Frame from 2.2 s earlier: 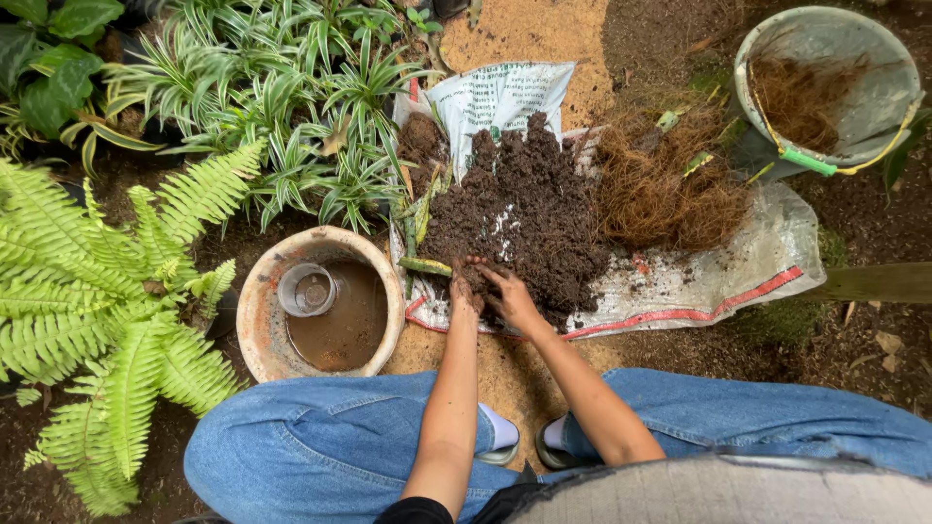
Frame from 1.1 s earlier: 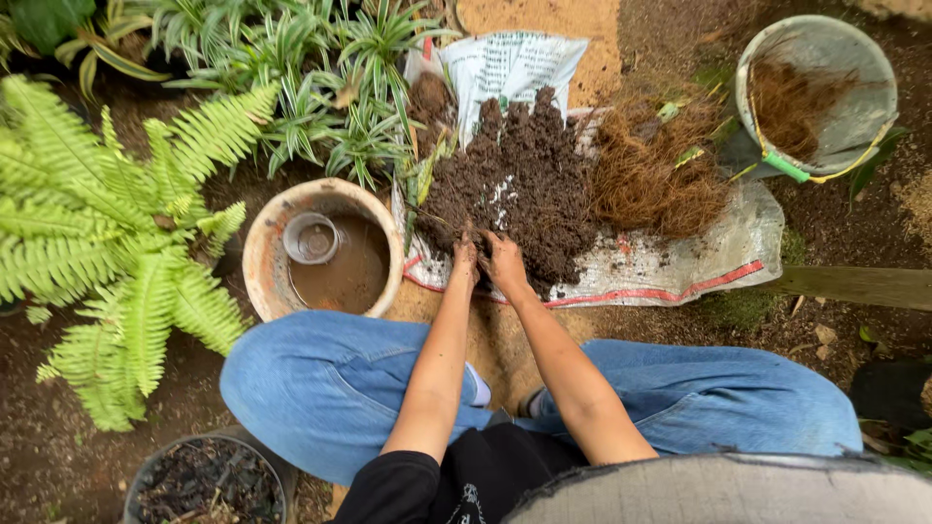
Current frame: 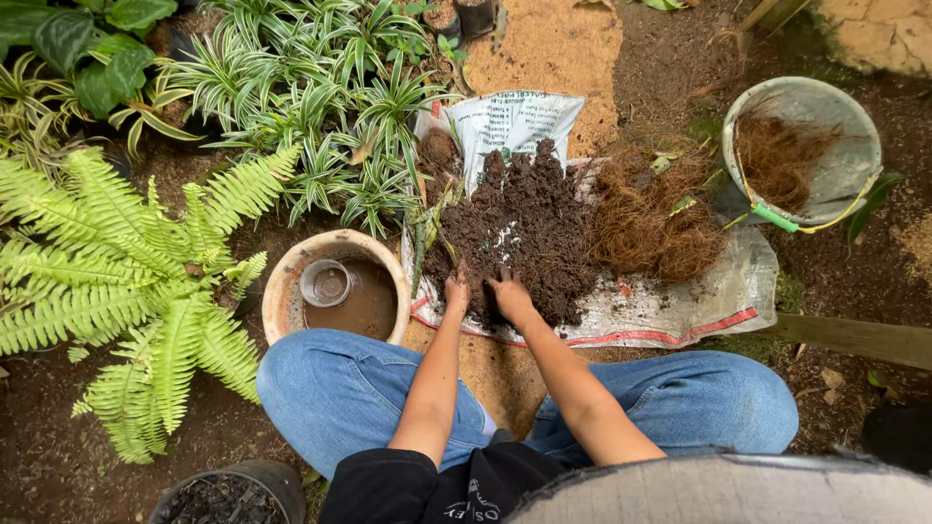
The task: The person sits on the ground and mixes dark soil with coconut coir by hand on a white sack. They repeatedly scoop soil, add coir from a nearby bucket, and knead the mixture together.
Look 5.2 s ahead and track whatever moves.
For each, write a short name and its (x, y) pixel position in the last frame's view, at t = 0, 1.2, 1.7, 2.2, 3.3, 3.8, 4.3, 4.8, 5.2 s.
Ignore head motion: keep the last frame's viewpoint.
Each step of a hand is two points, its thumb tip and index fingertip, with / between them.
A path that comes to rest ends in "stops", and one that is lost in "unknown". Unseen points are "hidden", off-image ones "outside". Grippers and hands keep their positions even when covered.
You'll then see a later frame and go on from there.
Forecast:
snake plant cutting with soil ball: (457, 269) (465, 273) (469, 267) (496, 251) (501, 258) (474, 282) (477, 280) (485, 264) (505, 269)
left hand: (464, 252)/(472, 265) (462, 246)/(480, 262) (470, 245)/(478, 266) (498, 254)/(490, 249) (492, 251)/(501, 254) (480, 263)/(481, 263) (461, 261)/(479, 263) (482, 252)/(493, 250) (497, 255)/(503, 256)
right hand: (504, 291)/(485, 272) (488, 294)/(474, 280) (492, 267)/(491, 264) (506, 262)/(501, 263) (498, 261)/(503, 248) (483, 299)/(483, 279) (501, 302)/(492, 286) (493, 285)/(498, 277) (529, 247)/(519, 250)

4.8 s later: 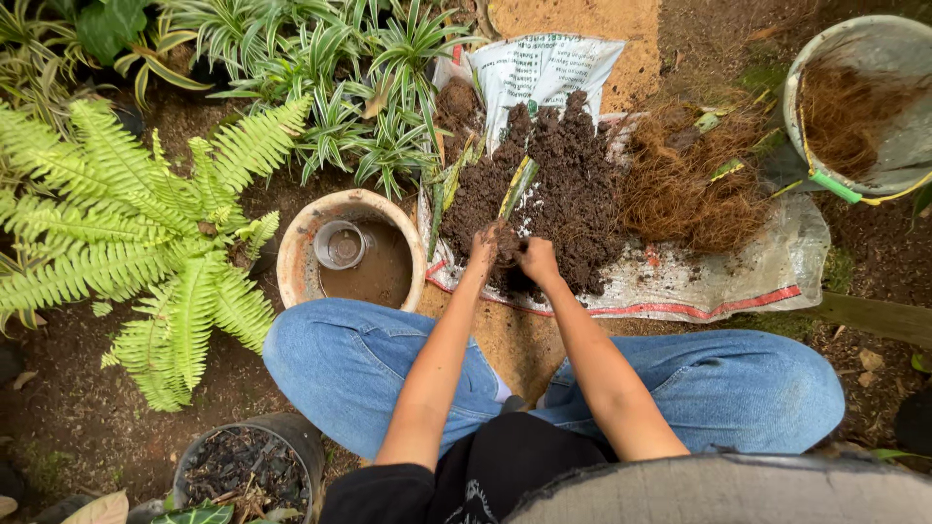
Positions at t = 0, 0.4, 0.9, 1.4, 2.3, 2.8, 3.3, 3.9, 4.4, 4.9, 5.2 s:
snake plant cutting with soil ball: (504, 226) (525, 232) (532, 231) (521, 231) (508, 236) (511, 238) (506, 232) (503, 218) (498, 216) (503, 216) (483, 214)
left hand: (501, 213)/(513, 212) (516, 217)/(523, 218) (525, 248)/(527, 225) (501, 214)/(519, 222) (489, 226)/(489, 228) (496, 224)/(487, 231) (492, 217)/(495, 226) (500, 221)/(516, 223) (499, 207)/(519, 210) (498, 215)/(510, 220) (487, 204)/(502, 207)
right hand: (511, 248)/(516, 240) (551, 211)/(541, 213) (563, 219)/(565, 214) (552, 212)/(554, 211) (539, 211)/(556, 202) (545, 233)/(535, 219) (539, 219)/(537, 227) (512, 238)/(513, 217) (512, 238)/(519, 225) (503, 248)/(511, 218) (502, 250)/(499, 224)

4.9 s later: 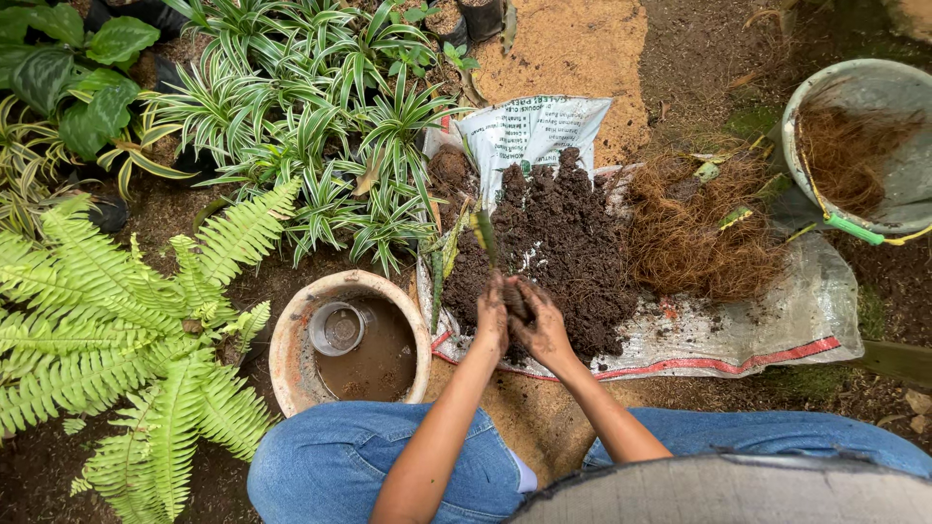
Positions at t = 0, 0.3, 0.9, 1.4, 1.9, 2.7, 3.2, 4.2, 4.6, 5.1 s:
snake plant cutting with soil ball: (505, 285) (485, 287) (492, 291) (485, 288) (538, 279) (504, 282) (516, 292) (530, 291) (514, 284) (526, 297)
left hand: (500, 283)/(514, 286) (487, 275)/(504, 275) (481, 279)/(505, 282) (492, 286)/(495, 292) (533, 295)/(529, 281) (513, 283)/(513, 276) (504, 283)/(520, 285) (518, 285)/(526, 284) (510, 283)/(513, 289) (531, 292)/(523, 287)
right hand: (511, 321)/(514, 289) (509, 325)/(503, 299) (524, 301)/(522, 287) (510, 305)/(514, 286) (554, 277)/(539, 285) (583, 318)/(583, 292) (585, 302)/(587, 310) (541, 319)/(533, 293) (528, 324)/(522, 293) (535, 307)/(544, 280)

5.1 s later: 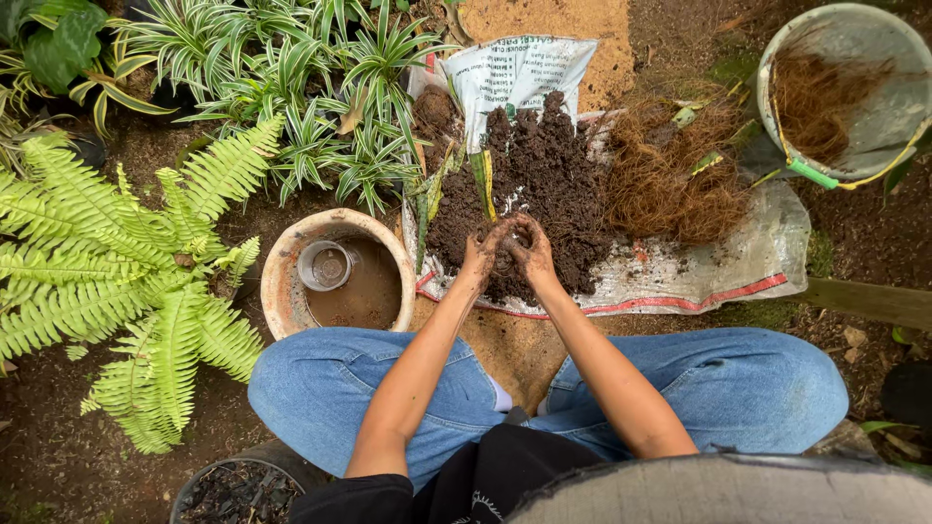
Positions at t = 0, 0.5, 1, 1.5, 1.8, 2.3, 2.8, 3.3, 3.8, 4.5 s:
snake plant cutting with soil ball: (497, 230) (505, 220) (496, 226) (475, 240) (480, 236) (481, 242) (481, 240) (487, 239) (481, 230) (476, 234)
left hand: (501, 226)/(496, 224) (493, 222)/(499, 221) (483, 218)/(499, 216) (458, 218)/(479, 225) (471, 224)/(484, 226) (460, 218)/(485, 230) (463, 218)/(487, 217) (472, 220)/(495, 222) (483, 218)/(474, 220) (481, 222)/(492, 227)
right hand: (503, 236)/(514, 212) (518, 225)/(505, 225) (504, 244)/(510, 230) (492, 259)/(489, 239) (495, 264)/(487, 250) (530, 268)/(517, 249) (529, 247)/(533, 243) (504, 234)/(493, 215) (504, 237)/(510, 223) (493, 249)/(495, 237)

